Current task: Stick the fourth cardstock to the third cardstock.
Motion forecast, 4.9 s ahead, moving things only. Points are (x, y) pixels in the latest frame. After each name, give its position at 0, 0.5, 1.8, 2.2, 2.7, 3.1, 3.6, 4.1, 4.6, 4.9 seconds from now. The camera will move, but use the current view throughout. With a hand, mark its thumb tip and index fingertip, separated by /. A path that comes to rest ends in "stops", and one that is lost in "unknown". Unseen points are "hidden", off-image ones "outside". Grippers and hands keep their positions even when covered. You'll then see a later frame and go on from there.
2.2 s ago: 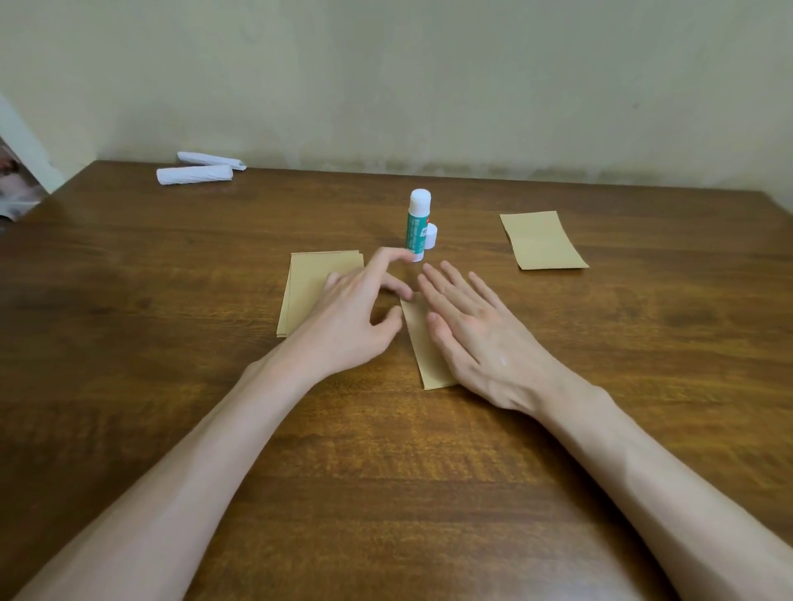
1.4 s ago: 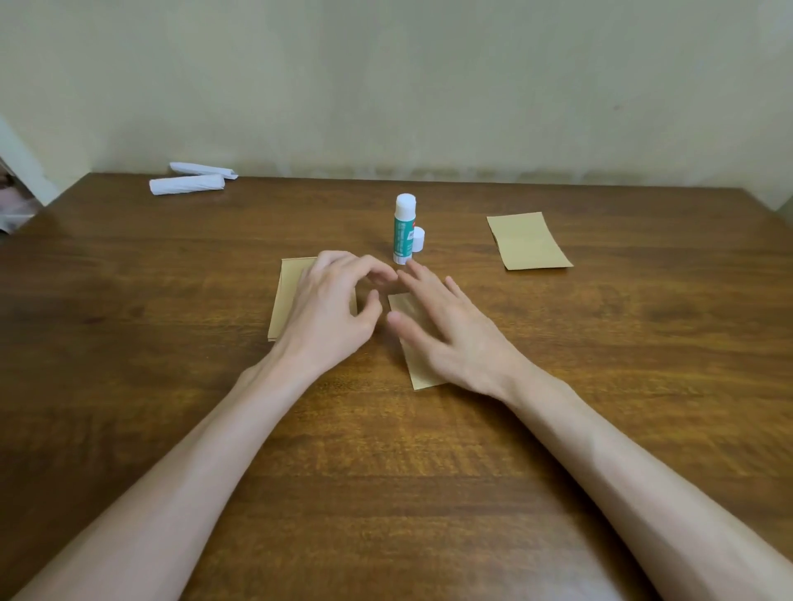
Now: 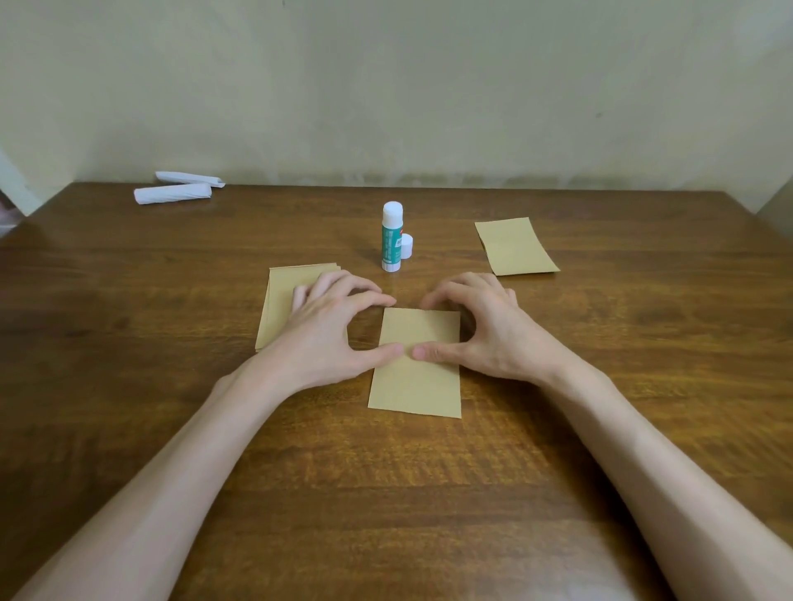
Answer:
tan glued cardstock: (418, 362) (422, 347) (411, 350) (406, 348) (419, 342) (409, 356) (408, 351) (410, 346) (417, 338) (417, 337)
left hand: (404, 346)/(398, 300) (399, 301)/(404, 302) (399, 292)/(401, 285) (393, 291)/(394, 284) (393, 285)/(397, 282) (401, 293)/(405, 287) (398, 292)/(400, 284) (400, 295)/(400, 300) (406, 302)/(407, 300) (400, 295)/(395, 313)
right hand: (412, 354)/(421, 313) (427, 304)/(428, 283) (425, 293)/(422, 293) (431, 292)/(428, 291) (427, 286)/(427, 280) (416, 298)/(416, 300) (428, 295)/(426, 297) (424, 292)/(423, 293) (423, 294)/(424, 296) (427, 295)/(431, 303)

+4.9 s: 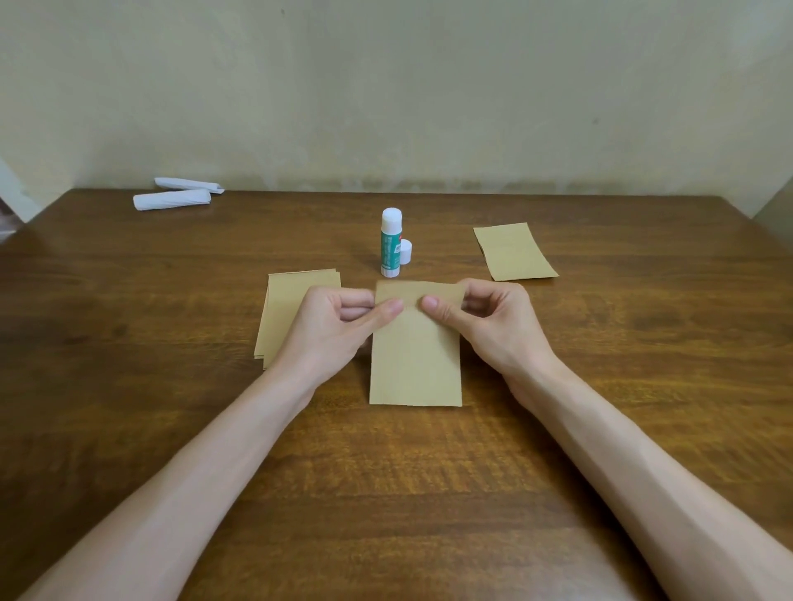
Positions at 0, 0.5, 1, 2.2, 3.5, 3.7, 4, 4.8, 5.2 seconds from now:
tan glued cardstock: (416, 343) (407, 336) (415, 335) (409, 322) (411, 316) (411, 315) (409, 327) (411, 336) (408, 328)
left hand: (399, 301)/(394, 319) (389, 292)/(391, 303) (401, 293)/(405, 292) (389, 283)/(398, 289) (386, 282)/(399, 292) (384, 280)/(397, 289) (387, 282)/(397, 291) (395, 280)/(405, 293) (396, 285)/(398, 292)
right hand: (426, 301)/(430, 309) (435, 290)/(433, 299) (424, 296)/(422, 288) (435, 287)/(429, 304) (437, 296)/(433, 296) (438, 296)/(432, 296) (426, 299)/(424, 302) (436, 281)/(424, 305) (420, 298)/(415, 300)

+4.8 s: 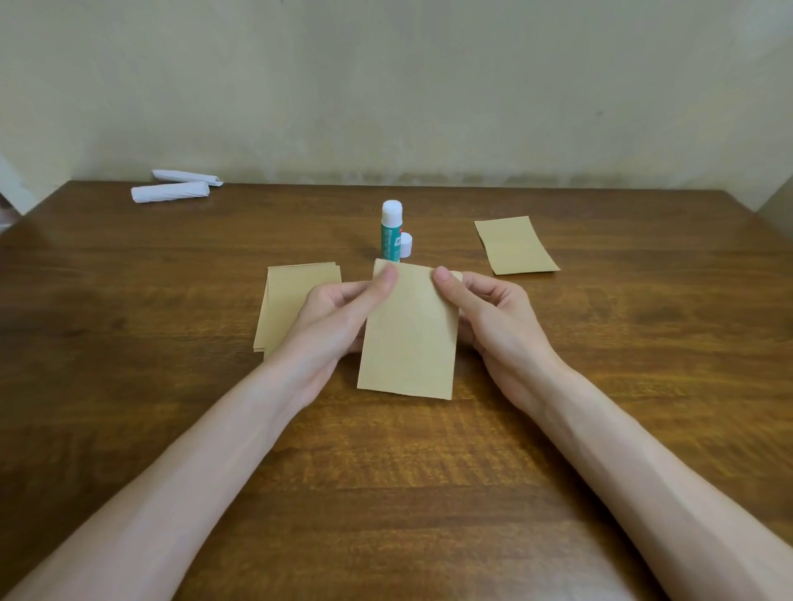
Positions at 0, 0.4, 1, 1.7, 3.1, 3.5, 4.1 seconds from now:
tan glued cardstock: (411, 330) (409, 322) (401, 306) (413, 302) (410, 277) (405, 272) (412, 276)
left hand: (396, 273)/(406, 286) (397, 278)/(399, 285) (398, 290)/(394, 291) (401, 295)/(400, 291) (399, 295)/(402, 295) (393, 292)/(395, 292) (407, 303)/(402, 303)
right hand: (437, 274)/(425, 298) (421, 291)/(415, 293) (421, 298)/(423, 309) (425, 295)/(425, 304) (426, 297)/(426, 310) (432, 295)/(432, 304) (420, 306)/(419, 303)

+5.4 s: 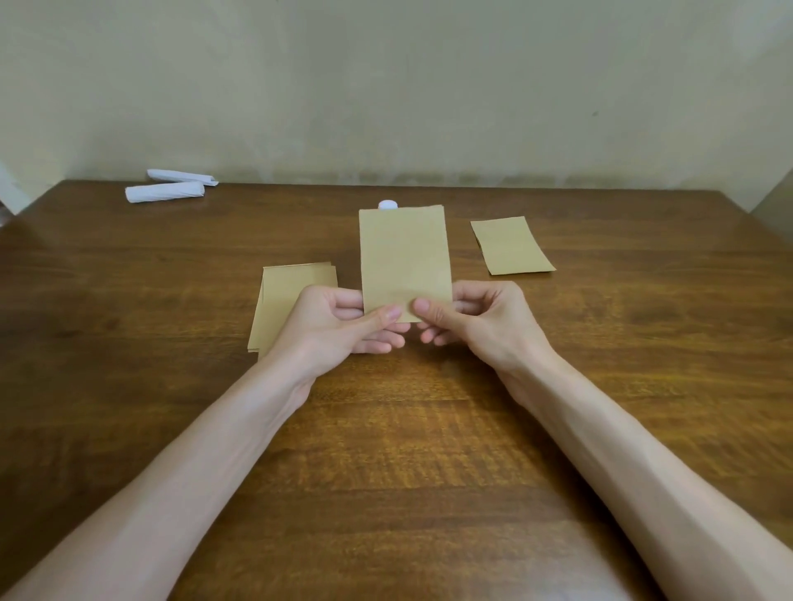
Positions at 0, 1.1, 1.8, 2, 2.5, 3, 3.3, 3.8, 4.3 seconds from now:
tan glued cardstock: (405, 265) (408, 298) (407, 343) (400, 338) (399, 290) (399, 296) (400, 294) (414, 317) (409, 325)
left hand: (403, 308)/(399, 303) (400, 297)/(399, 290) (399, 291)/(404, 299) (382, 275)/(390, 286) (357, 262)/(361, 259) (383, 286)/(374, 277) (384, 287)/(375, 276) (390, 286)/(393, 289) (385, 283)/(391, 295)
right hand: (420, 306)/(420, 308) (421, 295)/(435, 317) (426, 285)/(426, 298) (416, 292)/(415, 300) (419, 303)/(420, 305) (421, 303)/(418, 299) (435, 289)/(434, 303) (429, 291)/(425, 294) (433, 289)/(429, 290)

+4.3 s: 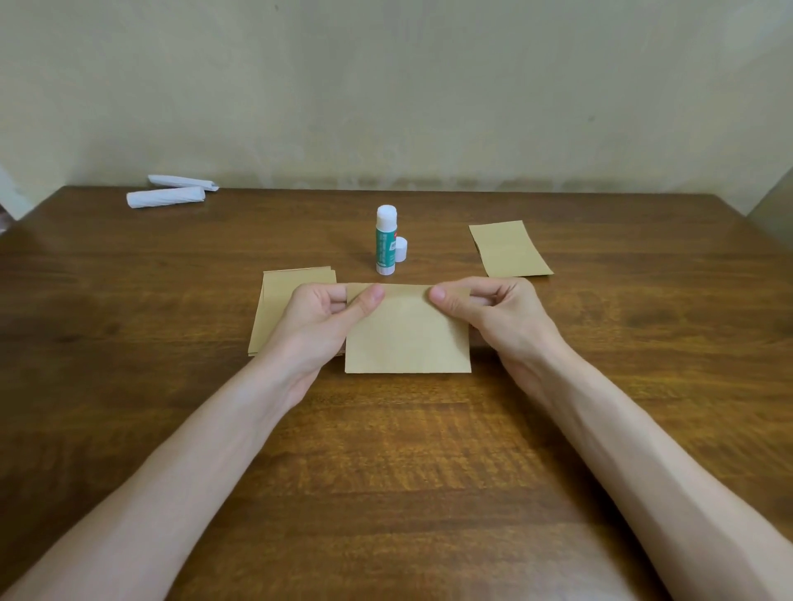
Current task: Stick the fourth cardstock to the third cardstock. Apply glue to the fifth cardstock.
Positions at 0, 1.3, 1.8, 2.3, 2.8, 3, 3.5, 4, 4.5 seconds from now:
tan glued cardstock: (408, 328) (403, 307) (407, 290) (403, 298) (506, 226) (515, 241) (504, 244) stops
tan cardstock sheet: (279, 304) (279, 304) (279, 304) (279, 304) (279, 304) (279, 304) (279, 304) (291, 316) (377, 334)
left hand: (384, 287)/(390, 299) (381, 291)/(383, 286) (399, 308)/(386, 300) (374, 304)/(381, 289) (359, 279)/(362, 256) (362, 289)/(369, 263) (340, 325)/(319, 263) (306, 316)/(303, 285) (385, 301)/(378, 277)
right hand: (431, 293)/(428, 294) (430, 303)/(440, 315) (426, 312)/(424, 297) (454, 283)/(457, 287) (535, 250)/(545, 241) (539, 249)/(556, 242) (521, 254)/(523, 248) (494, 264)/(491, 259) (400, 318)/(402, 303)

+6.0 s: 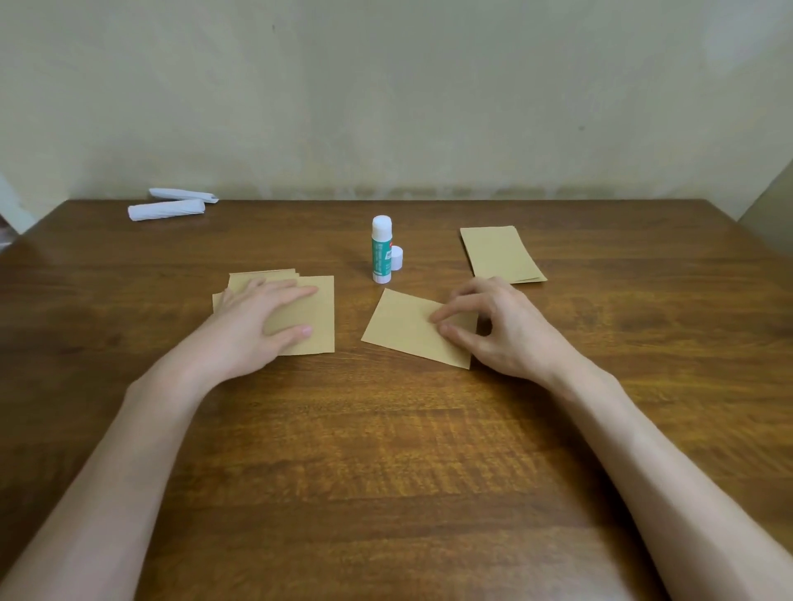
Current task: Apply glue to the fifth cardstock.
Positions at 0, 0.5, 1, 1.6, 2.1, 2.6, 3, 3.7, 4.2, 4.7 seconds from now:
tan cardstock sheet: (420, 328) (429, 348) (425, 352) (433, 352) (420, 361) (415, 364) (416, 366) (408, 366) (407, 360) (406, 358)
tan cardstock sheet: (302, 315) (285, 304) stops
green and white glue stick: (382, 249) (382, 249) (380, 248) (438, 285) (386, 320) (381, 322) (376, 320) (376, 316) (375, 310) (377, 302)
left hand: (311, 323)/(318, 281) (392, 361)/(397, 323) (373, 329)/(371, 312) (403, 371)/(395, 324) (403, 371)/(386, 313) (401, 371)/(385, 307) (401, 369)/(382, 304) (400, 369)/(379, 300) (402, 370)/(376, 303) (401, 371)/(373, 303)
right hand: (443, 327)/(431, 316) (431, 304)/(433, 281) (374, 250)/(393, 232) (431, 299)/(437, 298) (393, 336)/(385, 311) (386, 336)/(382, 317) (379, 338)/(382, 313) (377, 332)/(381, 310) (378, 325)/(383, 307) (378, 316)/(387, 299)

